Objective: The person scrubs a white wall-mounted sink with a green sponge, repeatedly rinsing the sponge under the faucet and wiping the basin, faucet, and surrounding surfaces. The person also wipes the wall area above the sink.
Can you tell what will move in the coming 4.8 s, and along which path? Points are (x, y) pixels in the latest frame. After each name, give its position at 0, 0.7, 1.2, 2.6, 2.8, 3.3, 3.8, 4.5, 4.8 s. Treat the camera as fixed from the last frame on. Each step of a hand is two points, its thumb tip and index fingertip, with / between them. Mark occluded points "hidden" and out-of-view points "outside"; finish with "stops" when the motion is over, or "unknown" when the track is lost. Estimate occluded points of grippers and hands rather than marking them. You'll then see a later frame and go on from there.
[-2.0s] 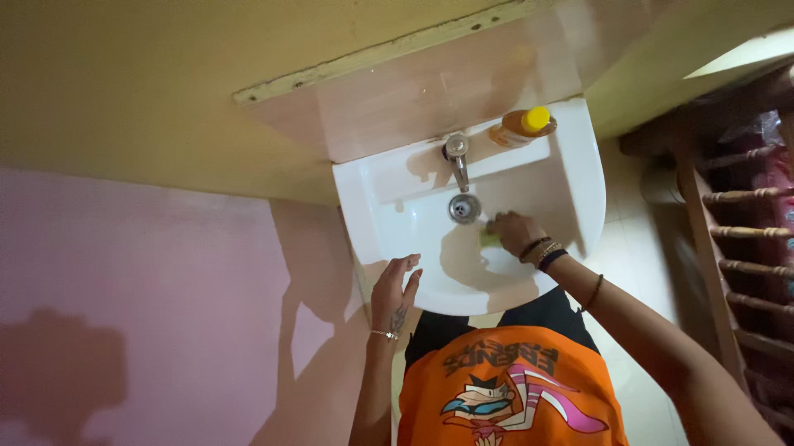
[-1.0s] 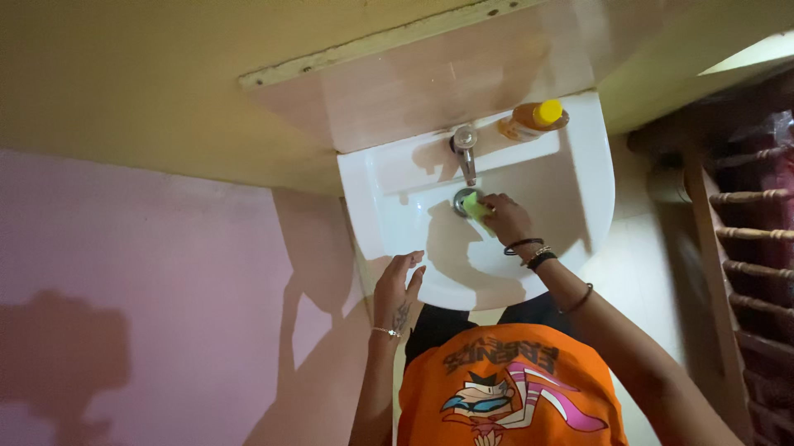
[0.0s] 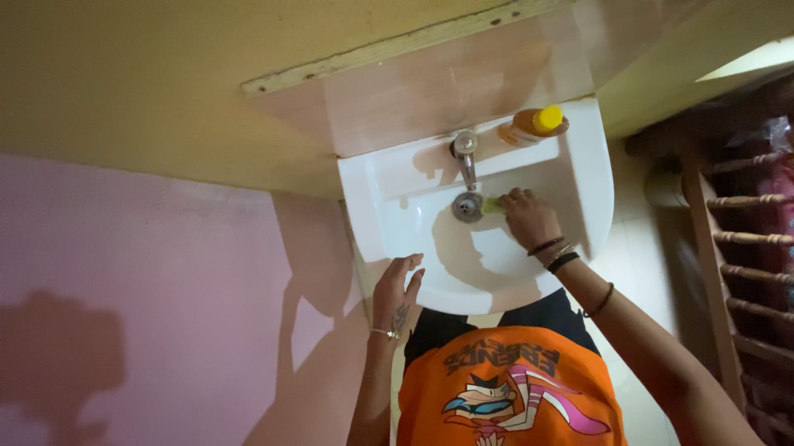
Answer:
green sponge cloth: (494, 204) (446, 195) (497, 191) (471, 209) (456, 247) (443, 214) (448, 201) (476, 210) (439, 242)
right hand: (509, 209)/(499, 204) (447, 209)/(439, 197) (512, 199)/(506, 190) (486, 209)/(476, 206) (470, 245)/(461, 240) (459, 221)/(448, 210) (460, 206)/(454, 194) (491, 218)/(485, 208) (454, 250)/(448, 241)

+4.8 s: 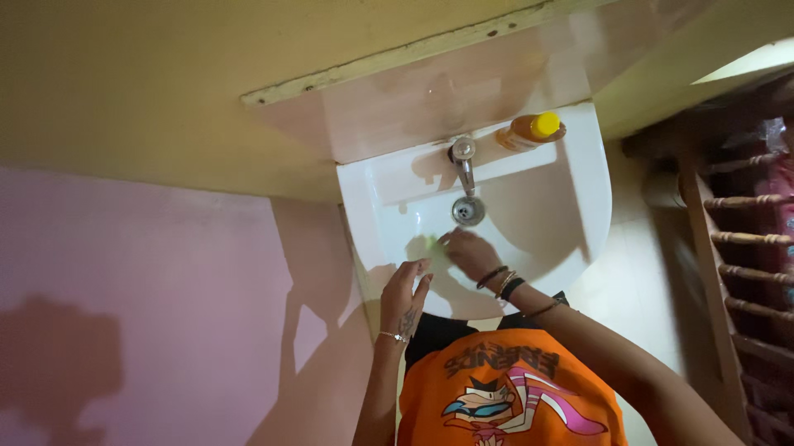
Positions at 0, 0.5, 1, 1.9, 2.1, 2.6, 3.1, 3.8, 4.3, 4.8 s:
green sponge cloth: (434, 245) (478, 200) (440, 231) (431, 239) (442, 246) (499, 187) (444, 196) (412, 198) (380, 210) (386, 213)
left hand: (431, 275)/(427, 261) (427, 276)/(424, 262) (426, 267)/(424, 247) (418, 243)/(422, 232) (427, 261)/(429, 243) (421, 274)/(419, 255) (421, 277)/(419, 259) (412, 283)/(406, 267) (404, 289)/(399, 275) (410, 287)/(403, 270)
right hand: (449, 253)/(443, 245) (494, 203)/(486, 197) (454, 238)/(445, 232) (440, 236)/(432, 234) (455, 248)/(453, 245) (495, 189)/(508, 188) (433, 207)/(446, 196) (406, 213)/(414, 203) (387, 222)/(388, 211) (397, 222)/(389, 216)

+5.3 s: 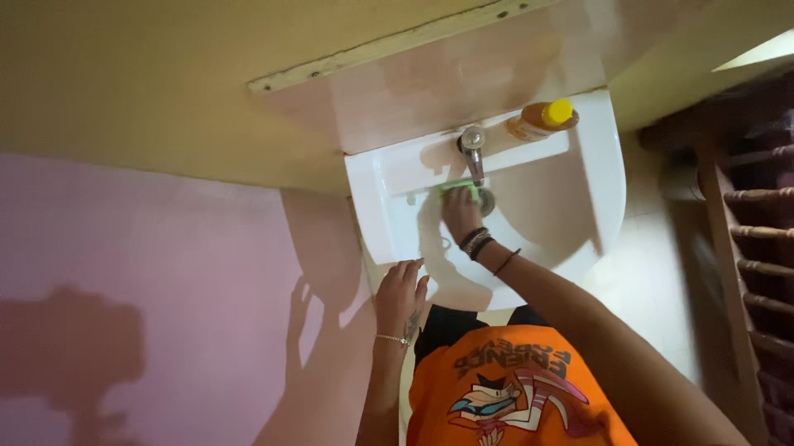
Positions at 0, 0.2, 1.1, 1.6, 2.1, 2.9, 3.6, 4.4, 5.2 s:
green sponge cloth: (457, 190) (511, 173) (397, 202) (401, 223) (505, 271) (531, 254) (541, 215) (478, 260) (521, 191)
right hand: (454, 204)/(455, 187) (492, 194)/(501, 175) (408, 225)/(401, 206) (417, 245)/(407, 229) (489, 269)/(507, 264) (506, 250)/(518, 246) (524, 239)/(526, 236) (484, 262)/(477, 256) (501, 217)/(506, 206)

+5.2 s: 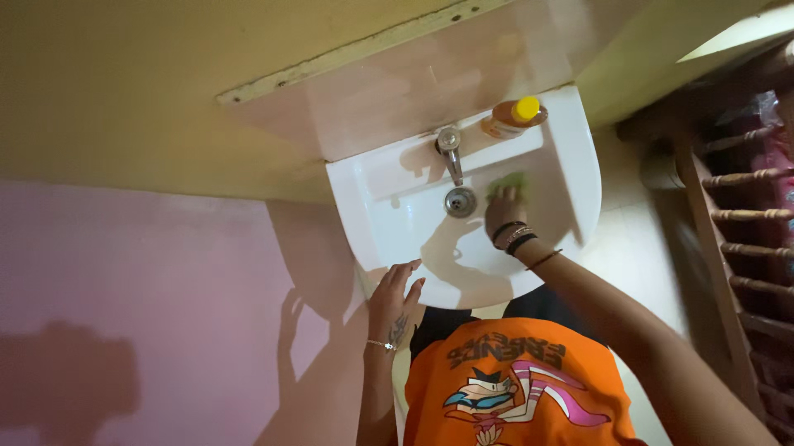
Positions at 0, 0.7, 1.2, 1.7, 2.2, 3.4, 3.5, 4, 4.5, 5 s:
green sponge cloth: (509, 185) (459, 235) (492, 192) (486, 213) (391, 213) stops
left hand: (423, 279)/(419, 262) (424, 281)/(420, 261) (430, 282)/(426, 262) (430, 283)/(428, 262) (427, 280)/(424, 260) (438, 283)/(433, 263) (438, 283)/(433, 262) (437, 286)/(432, 265) (436, 287)/(431, 266) (425, 274)/(419, 258)
right hand: (490, 212)/(495, 200) (461, 240)/(450, 229) (484, 214)/(481, 201) (476, 230)/(473, 215) (408, 243)/(388, 212) (409, 243)/(390, 215) (409, 243)/(390, 215) (411, 240)/(390, 215) stops

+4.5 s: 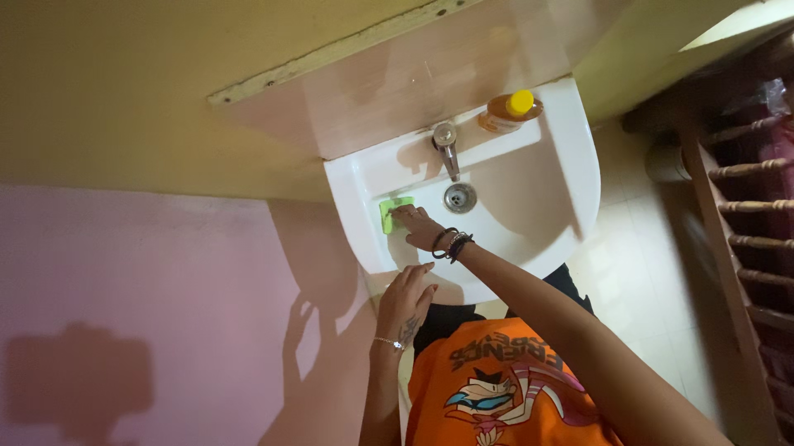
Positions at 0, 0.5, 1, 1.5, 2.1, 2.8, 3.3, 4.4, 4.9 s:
green sponge cloth: (395, 212) (395, 212) (400, 209) (473, 254) (505, 185) (511, 216) (510, 215) (513, 158) (453, 186)
left hand: (435, 286)/(431, 265) (425, 273)/(419, 257) (396, 228)/(394, 223) (466, 261)/(464, 262) (498, 214)/(502, 198) (504, 242)/(509, 235) (503, 240)/(509, 235) (505, 211)/(503, 176) (434, 264)/(434, 238)
right hand: (413, 238)/(392, 213) (416, 236)/(391, 213) (412, 234)/(398, 218) (482, 251)/(485, 249) (501, 199)/(502, 194) (520, 231)/(519, 222) (522, 233)/(518, 219) (517, 182)/(514, 161) (462, 202)/(452, 184)

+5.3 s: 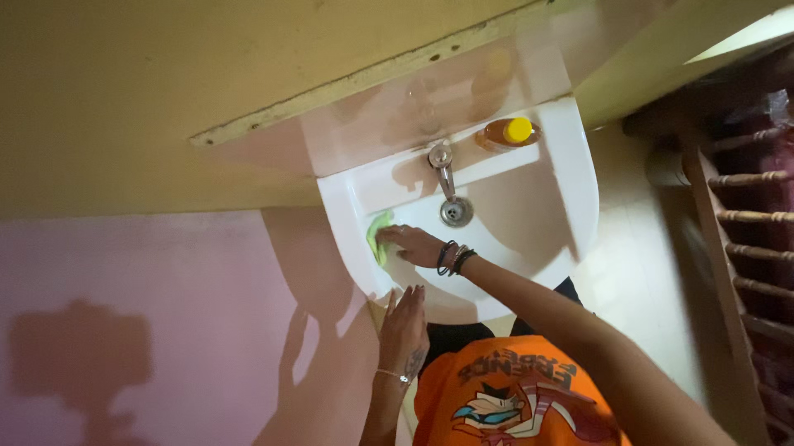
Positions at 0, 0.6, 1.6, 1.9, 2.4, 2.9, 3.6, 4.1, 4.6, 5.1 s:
green sponge cloth: (380, 235) (523, 178) (397, 227) (411, 265) (409, 220) (385, 225) (481, 220) (548, 216) (423, 266) (541, 179)
left hand: (420, 313)/(418, 286) (424, 313)/(428, 296) (419, 325)/(421, 305) (431, 321)/(432, 299) (423, 329)/(424, 306) (423, 331)/(421, 307) (420, 336)/(415, 311) (431, 327)/(424, 306) stops
right hand: (404, 255)/(378, 237) (522, 202)/(520, 190) (412, 253)/(397, 239) (432, 274)/(406, 271) (417, 240)/(405, 224) (391, 247)/(383, 222) (538, 252)/(544, 245) (541, 247)/(540, 233) (437, 276)/(432, 266) (534, 209)/(542, 192)

